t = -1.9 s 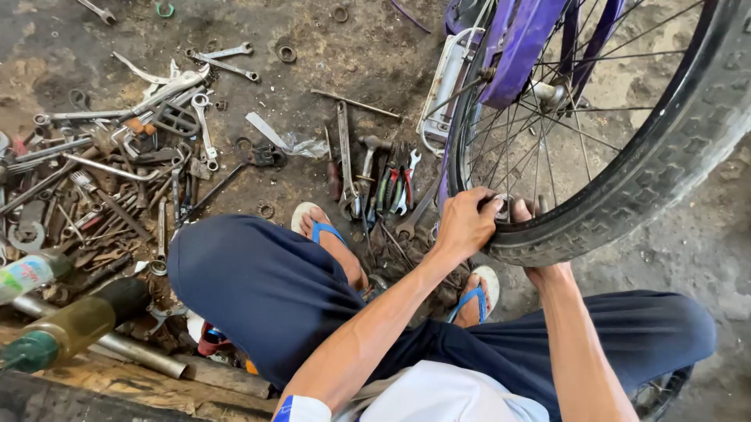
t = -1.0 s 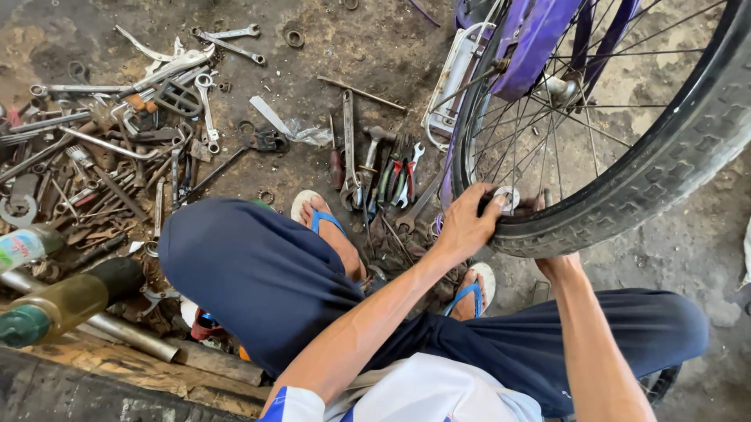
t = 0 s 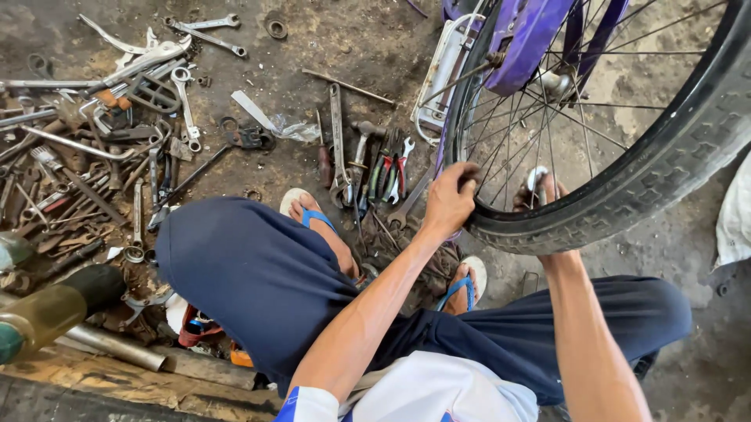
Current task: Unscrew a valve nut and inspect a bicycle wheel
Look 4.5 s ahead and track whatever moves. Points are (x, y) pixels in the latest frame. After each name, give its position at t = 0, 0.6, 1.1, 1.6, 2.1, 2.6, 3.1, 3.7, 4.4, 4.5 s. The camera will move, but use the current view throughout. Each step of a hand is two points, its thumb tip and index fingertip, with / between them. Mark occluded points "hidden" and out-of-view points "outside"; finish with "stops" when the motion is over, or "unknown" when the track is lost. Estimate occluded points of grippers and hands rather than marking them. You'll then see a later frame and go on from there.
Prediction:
round silver spoke wrench: (536, 179) (495, 188) (486, 183) (485, 184) (482, 183) (486, 186) (487, 188) (490, 193) (490, 189) (496, 181)
left hand: (475, 184)/(480, 170) (477, 196)/(485, 185) (481, 189)/(484, 175) (478, 186)/(482, 175) (475, 182)/(478, 173) (491, 188)/(490, 170) (488, 187)/(482, 186) (488, 181)/(488, 178) (488, 185)/(484, 177) (489, 182)/(489, 170)
right hand: (536, 172)/(533, 177) (498, 188)/(499, 184) (485, 190)/(487, 184) (490, 184)/(491, 182) (492, 183)/(489, 190) (486, 186)/(483, 186) (485, 187)/(489, 180) (489, 185)/(478, 191) (487, 189)/(487, 190) (493, 187)/(494, 186)

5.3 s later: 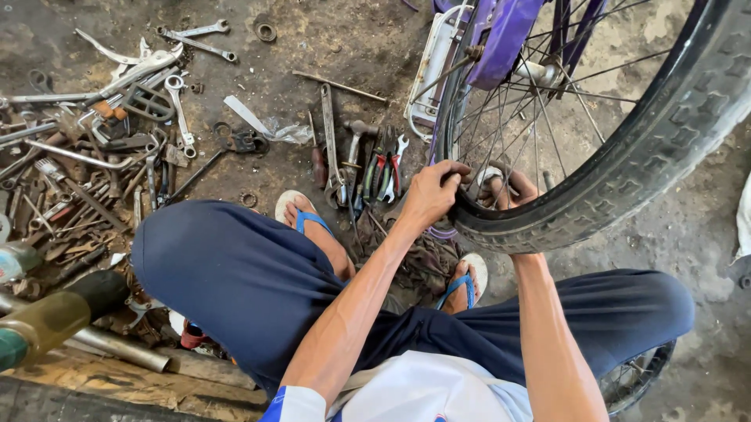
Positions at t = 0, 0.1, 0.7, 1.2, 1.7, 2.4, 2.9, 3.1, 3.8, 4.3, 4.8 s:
round silver spoke wrench: (488, 177) (480, 177) (473, 180) (473, 177) (477, 175) (477, 174) (472, 174) (474, 174) (466, 166) (473, 173) (497, 177)
spoked bicycle wheel with knobby tire: (578, 97) (576, 97) (574, 97) (580, 95) (578, 92) (578, 92) (574, 88) (575, 91) (565, 85) stops
left hand: (459, 179)/(470, 170) (456, 181)/(469, 168) (466, 189)/(467, 173) (467, 183)/(463, 173) (470, 184)/(460, 176) (473, 183)/(472, 179) (470, 181)/(468, 178) (471, 181)/(471, 179) (455, 174)/(465, 159) (467, 173)/(468, 156) (479, 189)/(478, 172)
right hand: (493, 179)/(497, 167) (486, 176)/(494, 166) (478, 178)/(486, 174) (480, 175)/(482, 172) (485, 174)/(481, 174) (472, 175)/(466, 173) (477, 165)/(477, 165) (482, 168)/(477, 172) (466, 165)/(470, 162) (485, 161)/(481, 158) (509, 170)/(495, 160)

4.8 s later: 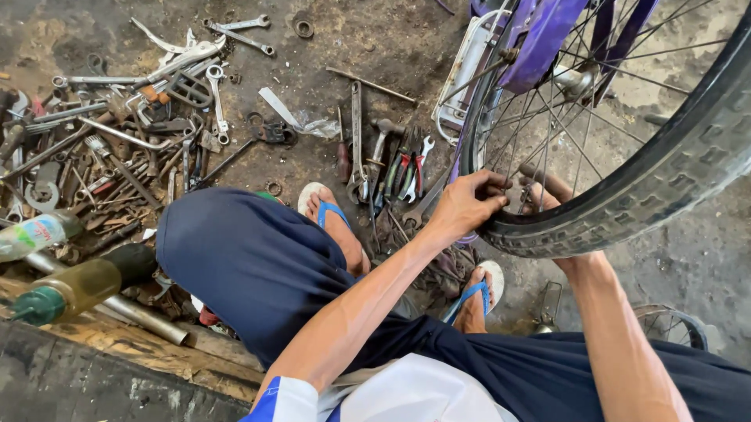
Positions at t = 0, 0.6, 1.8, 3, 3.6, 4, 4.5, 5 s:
round silver spoke wrench: (524, 193) (521, 195) (509, 186) (504, 193) (507, 192) (502, 191) (501, 194) (529, 186)
left hand: (505, 203)/(506, 186) (501, 206)/(501, 194) (507, 201)/(499, 187) (507, 205)/(503, 196) (513, 199)/(506, 183) (504, 201)/(496, 185) (508, 197)/(511, 184) (500, 201)/(497, 200)
right hand: (538, 187)/(525, 176) (520, 191)/(519, 182) (512, 185)/(520, 171) (515, 187)/(515, 179) (519, 190)/(507, 197) (511, 190)/(509, 184) (516, 189)/(508, 180) (545, 182)/(538, 181)

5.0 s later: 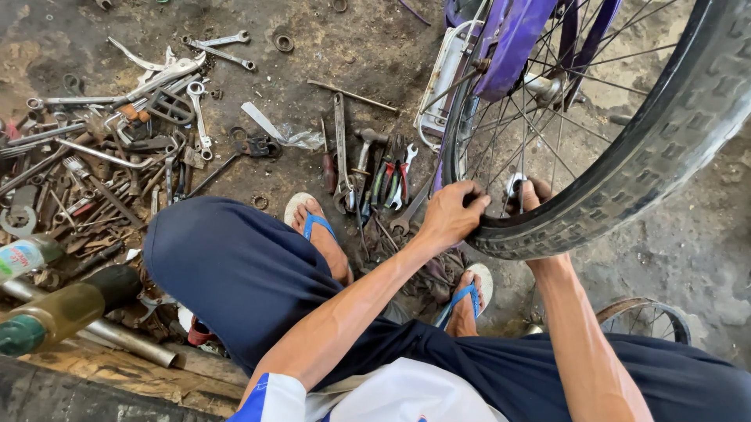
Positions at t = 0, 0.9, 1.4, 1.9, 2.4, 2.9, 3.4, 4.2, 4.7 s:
round silver spoke wrench: (515, 185) (495, 190) (494, 193) (489, 196) (486, 194) (483, 192) (487, 194) (492, 196) (497, 195)
spoked bicycle wheel with knobby tire: (582, 108) (576, 110) (588, 107) (597, 113) (590, 113) (589, 109) (588, 108) (588, 112) (580, 108)
left hand: (487, 201)/(484, 200) (485, 199)/(489, 184) (488, 205)/(488, 185) (488, 211)/(477, 194) (487, 208)/(481, 198) (483, 204)/(473, 178) (486, 202)/(481, 189) (487, 200)/(482, 188) (486, 202)/(487, 197)
right hand: (530, 181)/(524, 180) (505, 187)/(511, 181) (503, 190)/(508, 182) (500, 194)/(501, 187) (495, 185)/(493, 181) (494, 191)/(493, 180) (497, 192)/(500, 180) (502, 187)/(501, 189) (503, 185)/(509, 193)

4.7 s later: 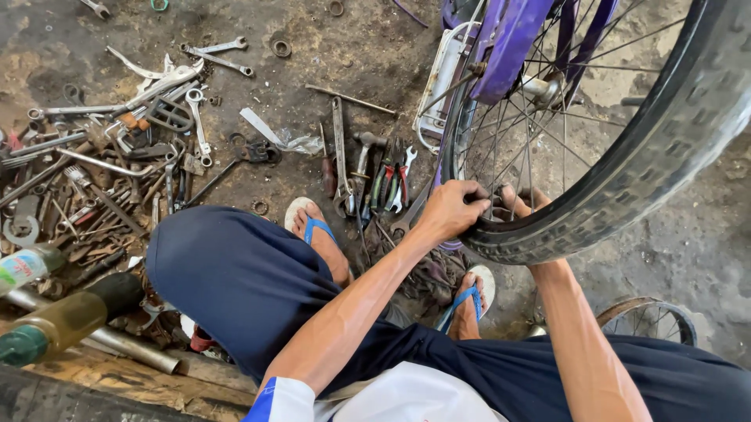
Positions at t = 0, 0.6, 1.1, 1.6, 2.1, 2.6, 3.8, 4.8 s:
spoked bicycle wheel with knobby tire: (581, 110) (589, 111) (584, 111) (575, 110) (575, 111) (596, 110) (583, 112) (580, 111)
left hand: (488, 206)/(489, 202) (471, 198)/(474, 190) (484, 215)/(488, 205) (498, 218)/(498, 208) (493, 216)/(497, 205) (509, 220)/(495, 195) (500, 212)/(494, 195) (500, 214)/(490, 207)
right hand: (505, 189)/(511, 196) (511, 192)/(510, 183) (501, 189)/(507, 185) (511, 192)/(523, 189) (514, 197)/(521, 195) (510, 194)/(510, 182) stops

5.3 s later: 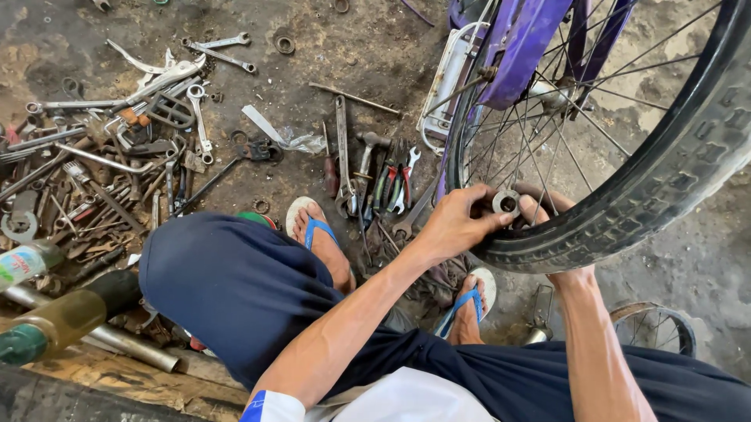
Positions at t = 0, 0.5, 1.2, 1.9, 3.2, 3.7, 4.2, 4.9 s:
spoked bicycle wheel with knobby tire: (588, 117) (588, 118) (582, 119) (587, 121) (555, 90) (579, 102) (583, 102) (552, 93)
left hand: (509, 222)/(504, 203) (507, 213)/(507, 196) (481, 214)/(491, 201) (495, 219)/(491, 203) (476, 214)/(479, 198) (502, 217)/(516, 220) (542, 218)/(537, 212) (515, 203)/(491, 185)
right hand: (509, 197)/(519, 186) (529, 200)/(538, 193) (515, 206)/(522, 193) (508, 204)/(513, 200) (515, 213)/(507, 214) (513, 218)/(504, 215) (540, 215)/(517, 215) (522, 203)/(513, 195)

